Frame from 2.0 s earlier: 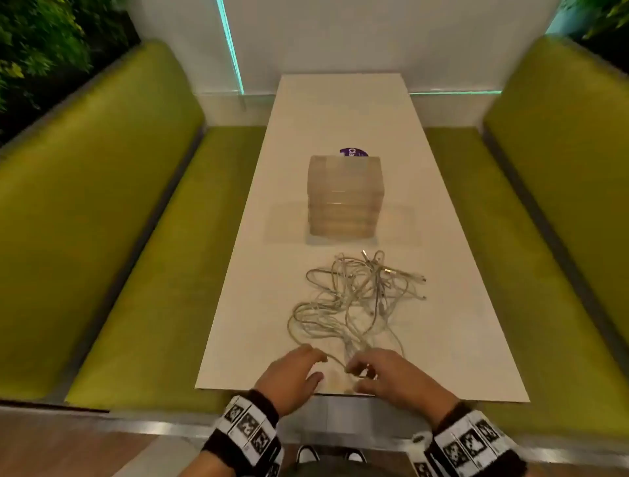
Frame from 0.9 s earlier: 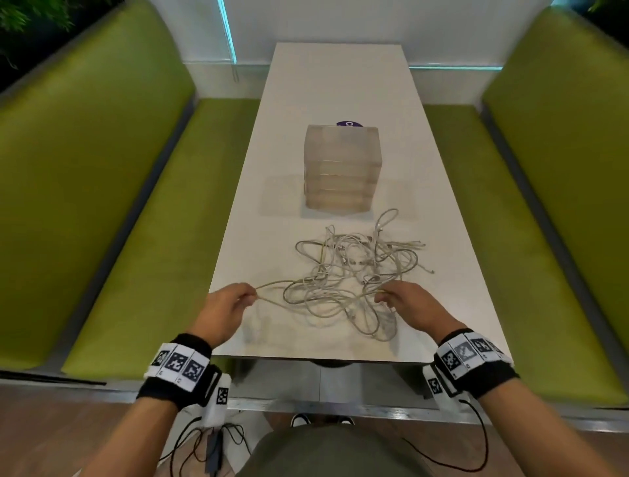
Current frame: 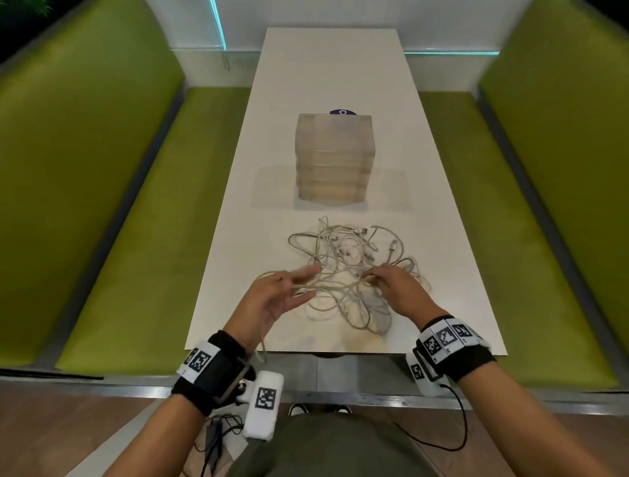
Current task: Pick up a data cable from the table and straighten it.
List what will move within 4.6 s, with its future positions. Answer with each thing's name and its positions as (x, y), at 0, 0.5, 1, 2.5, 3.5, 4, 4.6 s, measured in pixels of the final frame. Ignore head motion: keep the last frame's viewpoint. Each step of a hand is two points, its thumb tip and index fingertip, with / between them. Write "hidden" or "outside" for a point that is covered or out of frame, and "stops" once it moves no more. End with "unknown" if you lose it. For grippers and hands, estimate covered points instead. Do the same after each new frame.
tangled pile of white and grey data cables: (350, 268) (349, 252) (356, 271) (342, 259) (342, 259) (342, 259) (347, 264)
yellowish data cable: (314, 287) (258, 286) (258, 277) (262, 321) (280, 313) (294, 308) (252, 252)
left hand: (300, 281)/(300, 296) (368, 284)/(360, 274) (334, 249)/(332, 256) (256, 250)/(263, 256) (260, 252)/(276, 257) (313, 282)/(307, 278) (217, 236)/(229, 239)
right hand: (376, 280)/(363, 279) (370, 279)/(360, 282) (380, 260)/(378, 259) (325, 292)/(325, 308) (298, 283)/(311, 305) (305, 270)/(308, 290) (322, 270)/(320, 283)

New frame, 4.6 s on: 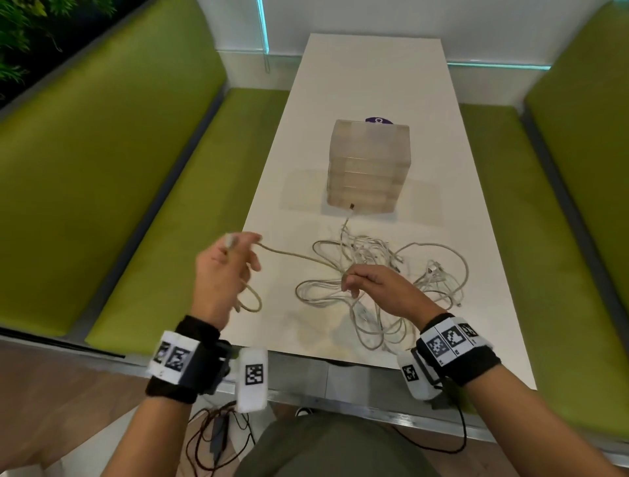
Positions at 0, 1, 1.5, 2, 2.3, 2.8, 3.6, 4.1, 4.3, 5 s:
tangled pile of white and grey data cables: (375, 275) (370, 290) (369, 289) (370, 287) (389, 281) stops
yellowish data cable: (280, 254) (272, 243) (294, 261) (291, 254) (302, 324) (324, 368) (337, 371) (322, 362) (314, 331) (322, 349)
left hand: (248, 235)/(260, 239) (233, 243)/(242, 253) (273, 255)/(275, 265) (264, 254)/(269, 264) (295, 282)/(303, 294) (349, 310)/(347, 335) (309, 279)/(326, 287) (301, 272)/(317, 282) (303, 272)/(318, 282) (330, 298)/(342, 311)
right hand: (346, 278)/(343, 291) (366, 254)/(361, 259) (370, 249)/(366, 251) (387, 236)/(379, 238) (353, 292)/(328, 267) (341, 339)/(329, 328) (350, 373)/(349, 378) (359, 361)/(349, 362) (357, 346)/(352, 348) (429, 292)/(423, 288)

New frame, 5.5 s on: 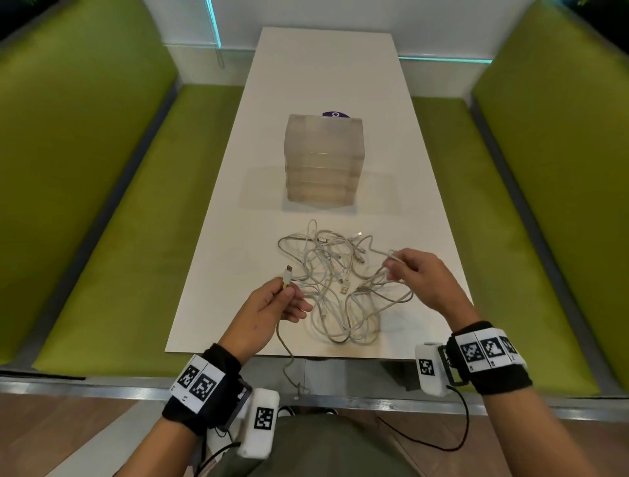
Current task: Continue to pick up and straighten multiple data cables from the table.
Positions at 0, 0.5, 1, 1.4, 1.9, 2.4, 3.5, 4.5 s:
tangled pile of white and grey data cables: (341, 281) (339, 281) (333, 268) (326, 279) (326, 279) (326, 279) (324, 283) (325, 268)
yellowish data cable: (285, 344) (285, 344) (290, 310) (270, 323) (269, 319) (261, 333) (232, 316) (237, 311)
thick white data cable: (381, 254) (368, 236) (260, 309) (299, 289) (314, 303) (263, 345) (254, 260) (241, 220)
left hand: (287, 289)/(301, 299) (287, 287)/(301, 297) (265, 252)/(284, 246) (255, 271)/(271, 266) (229, 266)/(237, 252) (263, 272)/(278, 288) (211, 237)/(220, 247) (208, 226)/(221, 234)
right hand: (386, 264)/(384, 264) (377, 234)/(375, 244) (339, 307)/(329, 304) (349, 283)/(345, 282) (358, 335)/(356, 335) (330, 324)/(327, 330) (345, 267)/(338, 277) (325, 280)/(321, 294)

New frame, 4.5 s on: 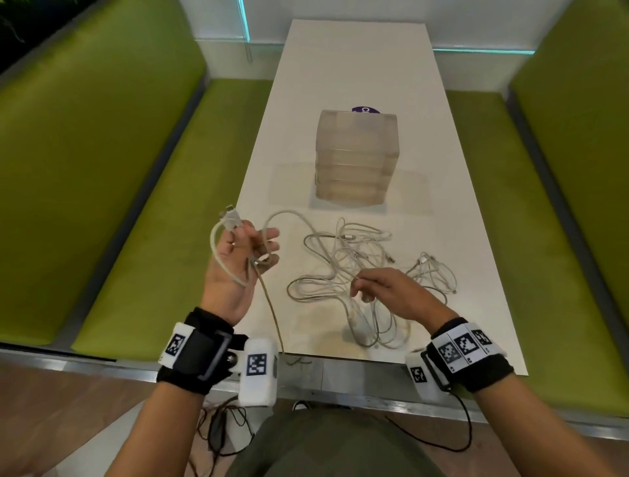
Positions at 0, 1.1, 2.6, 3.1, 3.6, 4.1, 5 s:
tangled pile of white and grey data cables: (359, 270) (356, 284) (363, 291) (364, 286) (384, 288) stops
yellowish data cable: (270, 310) (242, 311) (297, 289) (298, 291) (311, 297) (300, 311) (278, 323)
thick white data cable: (275, 218) (257, 255) (330, 269) (330, 271) (331, 334) (312, 363) (307, 354)
left hand: (244, 224)/(257, 233) (235, 229)/(255, 237) (303, 274)/(308, 291) (305, 275)/(313, 292) (319, 287)/(321, 305) (317, 294)/(317, 315) (279, 258)/(294, 270)
right hand: (356, 282)/(352, 296) (352, 255)/(354, 263) (376, 256)/(376, 256) (395, 232)/(394, 235) (336, 301)/(321, 290) (345, 310)/(347, 297) (357, 390)/(340, 351)

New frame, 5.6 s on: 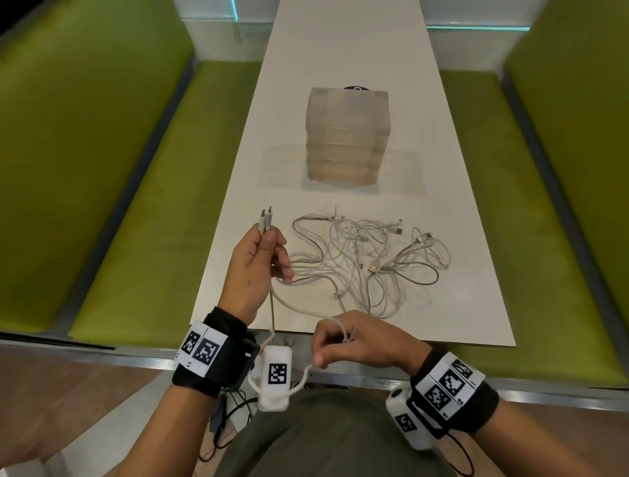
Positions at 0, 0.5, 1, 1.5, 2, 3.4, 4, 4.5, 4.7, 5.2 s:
tangled pile of white and grey data cables: (366, 256) (366, 256) (366, 256) (366, 256) (366, 256) (351, 262) (366, 255) stops
yellowish data cable: (271, 300) (268, 305) (274, 307) (288, 310) (316, 306) (250, 294) (290, 304) (274, 307) (274, 312) (274, 317)
thick white data cable: (305, 315) (313, 298) (291, 320) (303, 320) (311, 296) (260, 304) (294, 314) (285, 317) (285, 320) (284, 324)
left hand: (269, 232)/(284, 244) (260, 230)/(275, 243) (280, 234)/(285, 242) (292, 246)/(306, 256) (317, 240)/(326, 252) (251, 225)/(254, 241) (314, 243)/(320, 265) (284, 238)/(296, 259) (283, 239)/(294, 261) (281, 242)/(292, 265)
right hand: (313, 358)/(314, 357) (352, 302)/(349, 307) (354, 287)/(340, 280) (346, 257)/(338, 256) (320, 248)/(332, 253) (360, 235)/(355, 245) (334, 249)/(331, 246) (318, 315)/(318, 317) (318, 344)/(318, 343) (330, 346)/(325, 328)

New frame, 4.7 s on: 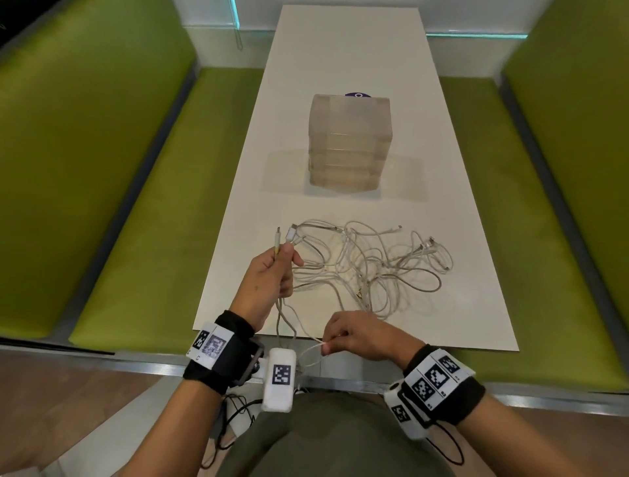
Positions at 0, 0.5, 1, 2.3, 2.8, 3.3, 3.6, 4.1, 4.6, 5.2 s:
tangled pile of white and grey data cables: (366, 261) (366, 261) (358, 270) (377, 259) (346, 266) (357, 262) (353, 261) (352, 256) (354, 258) (348, 251)
yellowish data cable: (278, 317) (278, 322) (278, 320) (315, 303) (277, 290) (311, 293) (295, 290) (292, 263) (294, 251) (284, 254)
thick white data cable: (289, 325) (288, 329) (287, 326) (308, 312) (287, 299) (319, 299) (299, 295) (295, 263) (298, 255) (287, 259)
left hand: (287, 245)/(298, 266) (285, 247)/(296, 270) (287, 252)/(292, 265) (315, 242)/(334, 238) (240, 213)/(257, 222) (330, 236)/(335, 241) (288, 210)/(296, 234) (313, 229)/(312, 243) (310, 223)/(312, 236) (299, 220)/(296, 237)
right hand: (322, 349)/(322, 348) (334, 351)/(328, 333) (423, 256)/(411, 250) (322, 263)/(322, 261) (357, 242)/(358, 255) (327, 243)/(317, 242) (337, 241)/(344, 252) (336, 228)/(331, 233) (332, 234)/(335, 235) (346, 229)/(335, 222)

